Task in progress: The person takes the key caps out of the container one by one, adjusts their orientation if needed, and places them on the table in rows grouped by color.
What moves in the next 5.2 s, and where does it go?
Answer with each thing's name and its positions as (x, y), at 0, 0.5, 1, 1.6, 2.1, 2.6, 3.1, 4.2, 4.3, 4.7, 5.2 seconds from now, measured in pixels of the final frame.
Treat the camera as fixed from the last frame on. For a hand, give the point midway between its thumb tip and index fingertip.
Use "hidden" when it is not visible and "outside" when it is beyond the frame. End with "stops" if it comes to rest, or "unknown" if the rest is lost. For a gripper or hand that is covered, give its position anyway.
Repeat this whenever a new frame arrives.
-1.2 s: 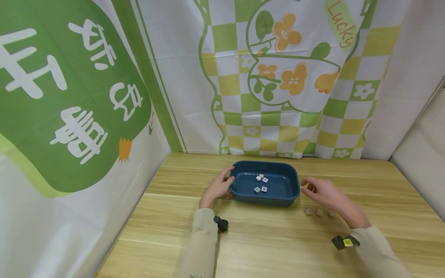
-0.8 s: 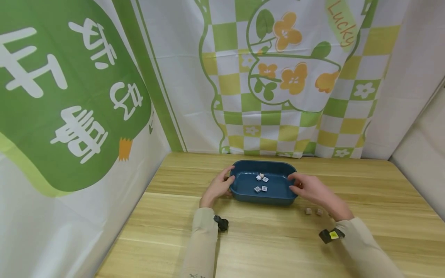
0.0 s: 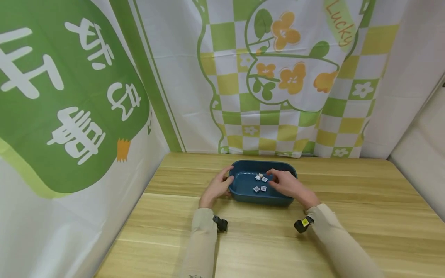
beige key cap: (261, 175) (261, 175) hidden hidden hidden hidden hidden (265, 177) (267, 177) (270, 175) (280, 176)
right hand: (260, 177) (254, 175) (253, 175) (253, 175) (254, 175) (255, 176) (256, 176) (256, 177) (257, 176) (261, 175) (271, 176)

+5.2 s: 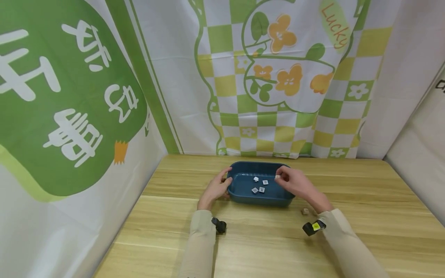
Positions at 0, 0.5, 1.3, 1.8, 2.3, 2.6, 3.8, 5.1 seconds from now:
beige key cap: (277, 177) (296, 181) (322, 193) (332, 200) (337, 209) (338, 214) stops
right hand: (269, 177) (286, 181) (310, 194) (319, 199) (326, 210) (327, 214) (329, 212) (295, 186)

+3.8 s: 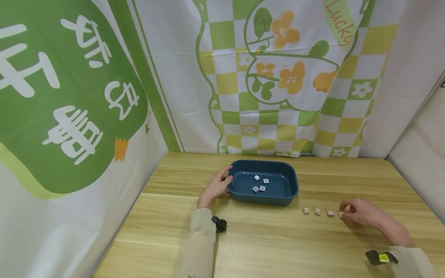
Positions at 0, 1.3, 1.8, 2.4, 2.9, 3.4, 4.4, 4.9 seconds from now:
right hand: (330, 211) (297, 186) (280, 183) (266, 181) (259, 182) (252, 185) (246, 188) (248, 186)

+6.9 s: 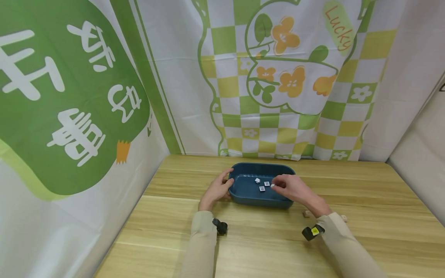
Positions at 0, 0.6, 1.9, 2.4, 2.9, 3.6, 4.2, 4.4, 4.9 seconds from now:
white key cap: (273, 185) (284, 183) (325, 200) (338, 211) (343, 223) (348, 229) stops
right hand: (265, 185) (277, 184) (316, 200) (329, 211) (333, 222) (338, 227) (340, 221) (334, 216) (319, 207)

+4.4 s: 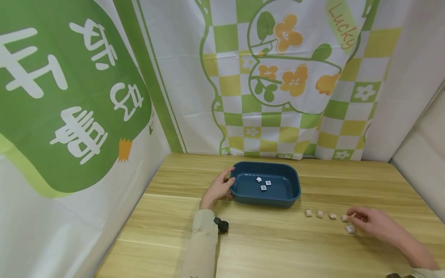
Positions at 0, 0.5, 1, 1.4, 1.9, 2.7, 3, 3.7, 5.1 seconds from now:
right hand: (336, 216) (321, 207) (307, 201) (294, 193) (281, 188) (263, 185) (258, 185) (254, 186) (254, 184)

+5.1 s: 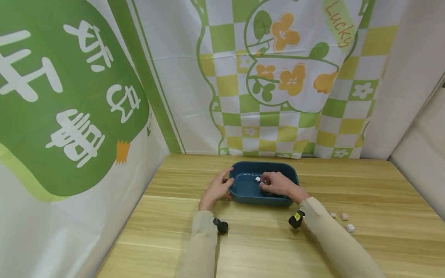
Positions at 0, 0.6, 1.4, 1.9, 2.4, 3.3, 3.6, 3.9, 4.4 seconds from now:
white key cap: (262, 184) (265, 180) (274, 180) (281, 180) (291, 182) (313, 191) (318, 194) (323, 199) (327, 205)
right hand: (253, 184) (256, 179) (265, 180) (272, 182) (281, 185) (302, 191) (306, 194) (311, 198) (317, 205)

